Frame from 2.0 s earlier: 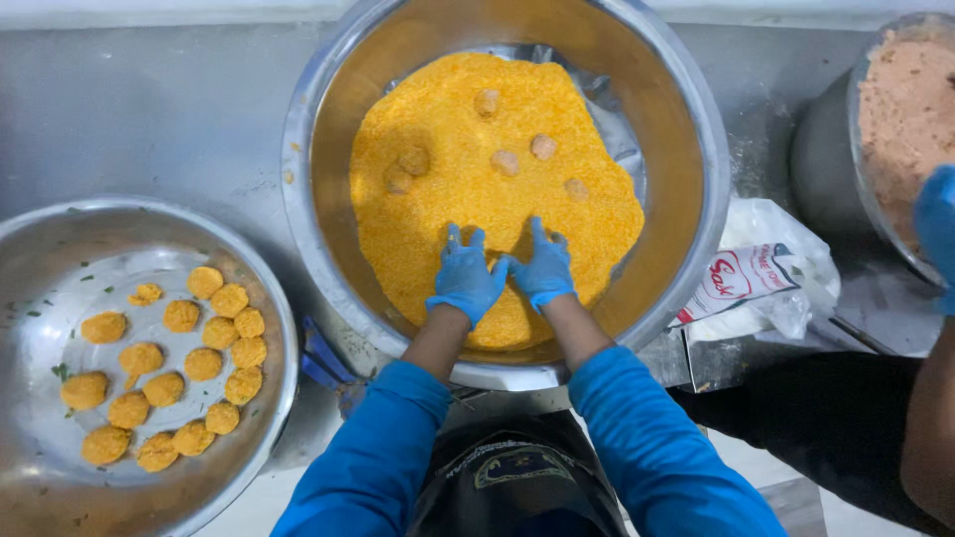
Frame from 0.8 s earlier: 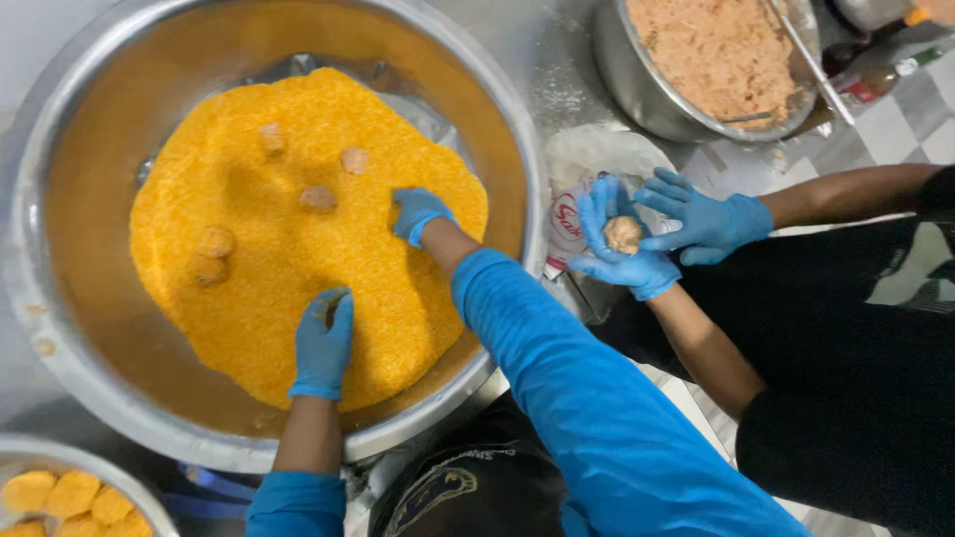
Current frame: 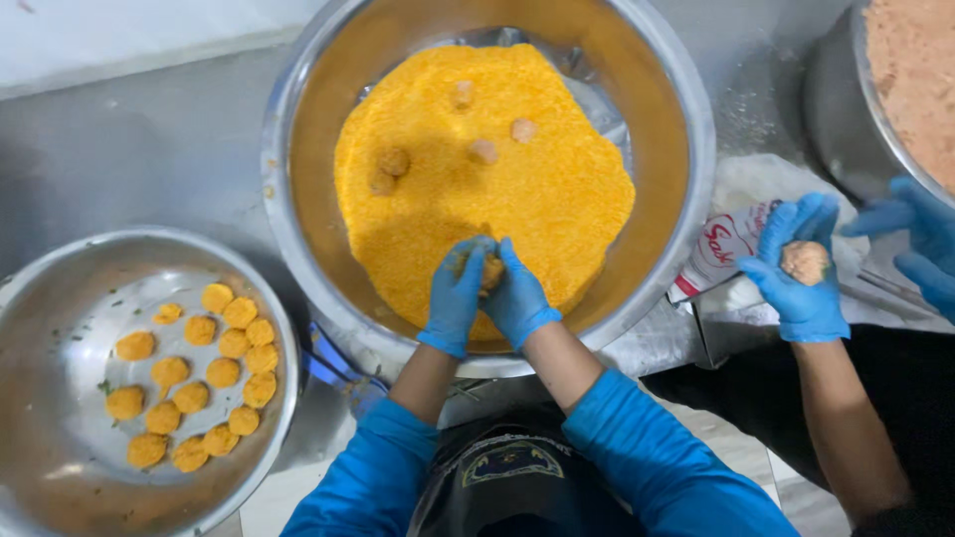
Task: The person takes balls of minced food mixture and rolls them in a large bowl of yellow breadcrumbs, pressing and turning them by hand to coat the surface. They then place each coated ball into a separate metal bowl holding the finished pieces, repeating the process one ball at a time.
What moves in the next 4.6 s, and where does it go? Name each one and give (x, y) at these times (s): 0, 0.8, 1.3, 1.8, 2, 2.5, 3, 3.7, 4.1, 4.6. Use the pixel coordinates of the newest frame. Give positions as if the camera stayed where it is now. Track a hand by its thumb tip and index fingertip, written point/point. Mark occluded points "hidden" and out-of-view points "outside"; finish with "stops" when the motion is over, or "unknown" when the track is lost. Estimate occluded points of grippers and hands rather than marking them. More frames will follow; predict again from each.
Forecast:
minced food ball: (491, 272) (456, 266) (462, 265) (469, 265) (476, 267) (494, 273) stops
left hand: (464, 255)/(475, 247) (429, 247)/(447, 243) (464, 250)/(481, 234) (448, 243)/(473, 235) (470, 245)/(486, 237) (465, 245)/(489, 243) (465, 242)/(489, 242) (467, 246)/(465, 227) (484, 250)/(490, 237) (466, 238)/(492, 237)
right hand: (506, 245)/(486, 244) (490, 293)/(498, 257) (492, 229)/(487, 222) (510, 237)/(490, 230) (512, 232)/(479, 233) (515, 234)/(485, 231) (516, 243)/(494, 230) (506, 242)/(492, 227) (520, 237)/(501, 227) (531, 235)/(505, 229)

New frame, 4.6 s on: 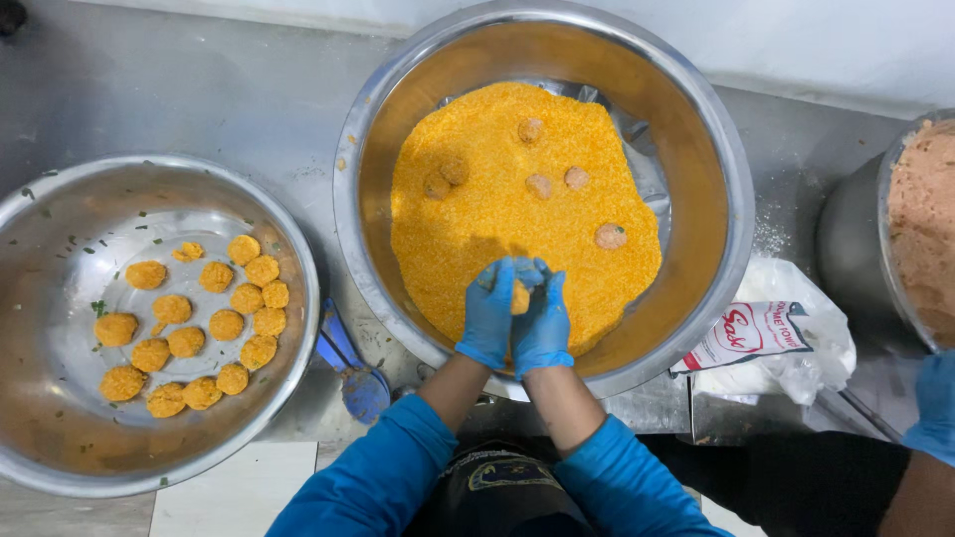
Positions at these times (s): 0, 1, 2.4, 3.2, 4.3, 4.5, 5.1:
minced food ball: (519, 298) (531, 297) (193, 288) (216, 243) stops
left hand: (501, 262)/(524, 267) (502, 277)/(522, 278) (215, 246)/(224, 246) (212, 223)/(208, 222) (194, 262)/(183, 252) (202, 270)/(185, 266) (182, 257)/(175, 251)
right hand: (560, 276)/(536, 264) (571, 271)/(540, 264) (541, 288)/(530, 289) (539, 321)/(528, 320) (516, 333)/(509, 331) stops

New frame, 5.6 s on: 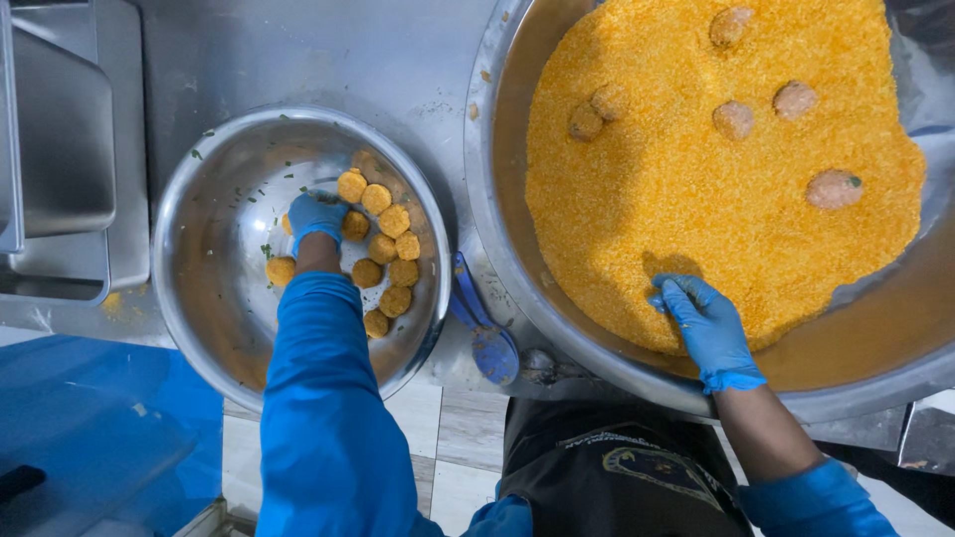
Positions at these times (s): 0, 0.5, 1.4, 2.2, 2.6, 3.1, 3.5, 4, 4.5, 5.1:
minced food ball with green fleck: (834, 189) (834, 189) (834, 189) (862, 146) (827, 162) (779, 183) (739, 201) (697, 245) (680, 260) (701, 258)
small breaded scrap: hidden (295, 177) hidden hidden hidden hidden outside stops
left hand: (349, 196)/(337, 194) (284, 162)/(277, 151) (624, 207)/(616, 184) (614, 237)/(628, 212) (625, 230)/(632, 211) (633, 231)/(631, 211) (663, 214)/(679, 208) (692, 215)/(701, 212) (649, 200)/(687, 209) (666, 218)/(703, 203)
right hand: (667, 290)/(658, 284) (659, 292)/(650, 286) (654, 254)/(669, 231) (838, 129)/(870, 118) (839, 135)/(844, 124) (751, 187)/(785, 142) (718, 209)/(715, 184) (744, 214)/(700, 202) (725, 244)/(718, 202) (749, 210)/(721, 190)

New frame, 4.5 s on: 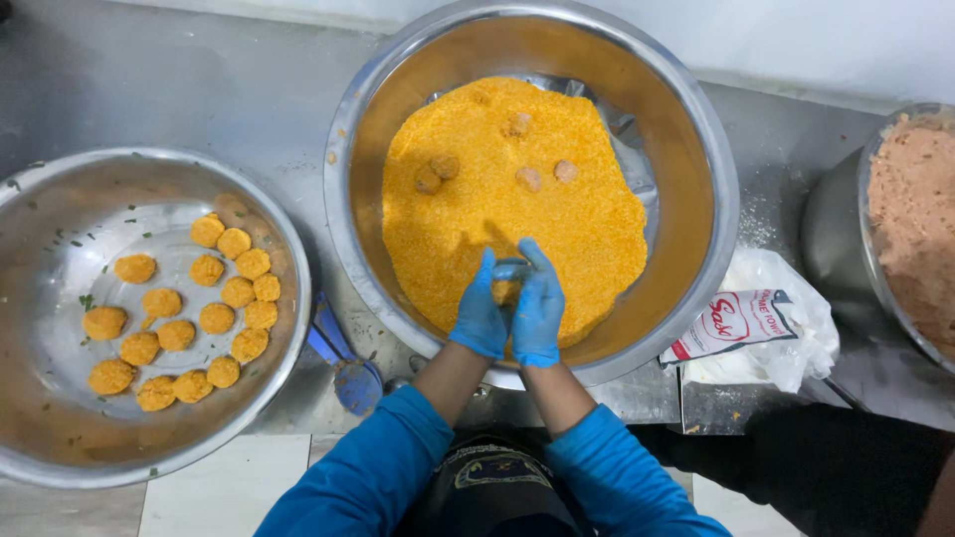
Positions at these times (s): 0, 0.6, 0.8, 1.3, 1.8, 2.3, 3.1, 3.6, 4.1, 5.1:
left hand: (484, 255)/(512, 261) (495, 264)/(520, 253) (489, 254)/(515, 262) (497, 263)/(526, 259) (518, 268)/(521, 250) (525, 271)/(519, 245) (488, 262)/(524, 265) (487, 262)/(520, 266) (496, 249)/(528, 251) (471, 255)/(499, 247)
right hand: (535, 277)/(529, 251) (551, 256)/(533, 245) (546, 271)/(544, 250) (558, 267)/(536, 262) (553, 270)/(549, 252) (560, 265)/(541, 255) (563, 275)/(549, 259) (566, 275)/(543, 262) (547, 263)/(536, 252) (522, 255)/(515, 239)

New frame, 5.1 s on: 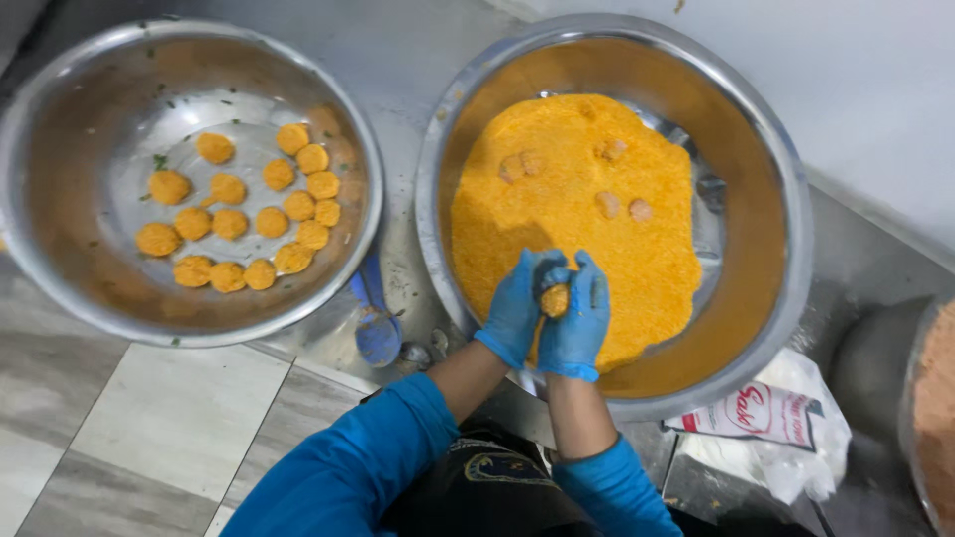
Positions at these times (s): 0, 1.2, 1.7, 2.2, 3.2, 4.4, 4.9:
minced food ball with green fleck: (555, 300) hidden hidden (581, 267) (556, 296) (257, 145) (264, 149)

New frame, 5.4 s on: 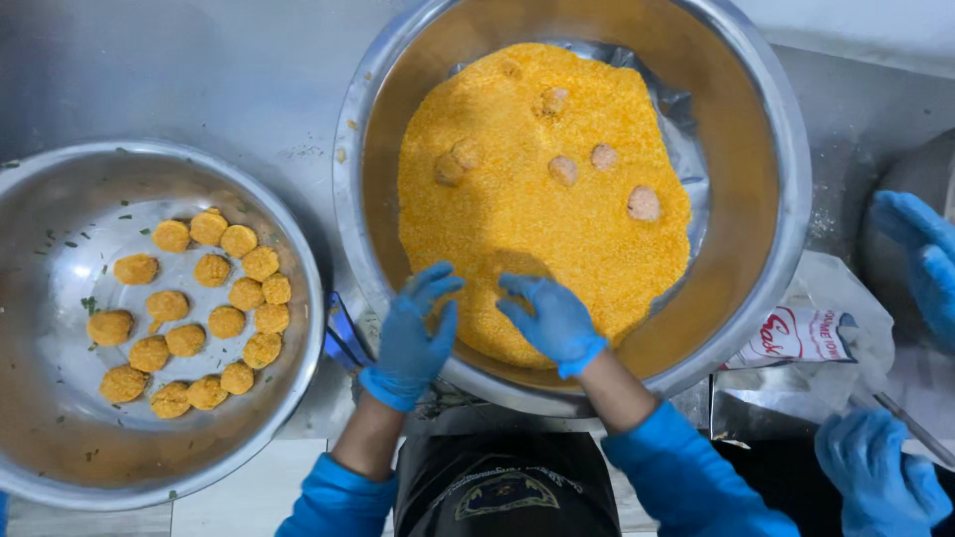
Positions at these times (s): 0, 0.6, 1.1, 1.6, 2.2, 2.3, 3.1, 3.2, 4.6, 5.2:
minced food ball: (563, 170) (563, 170) (573, 146) (542, 208) (505, 284) (494, 282) (524, 285) (517, 287) hidden (546, 298)
left hand: (452, 307)/(456, 284) (467, 301)/(462, 289) (459, 296)/(454, 286) (456, 294)/(452, 286) (460, 239)/(492, 234) (458, 232)/(481, 230) (469, 252)/(479, 229) (459, 251)/(482, 233) (471, 244)/(503, 234) (472, 243)/(511, 233)
right hand: (503, 306)/(507, 283) (521, 212)/(554, 189) (537, 144)/(540, 129) (506, 183)/(511, 140) (503, 234)/(495, 210) (506, 232)/(509, 212) (514, 234)/(496, 233) (505, 236)/(492, 231) (517, 251)/(505, 235) (543, 243)/(532, 222)

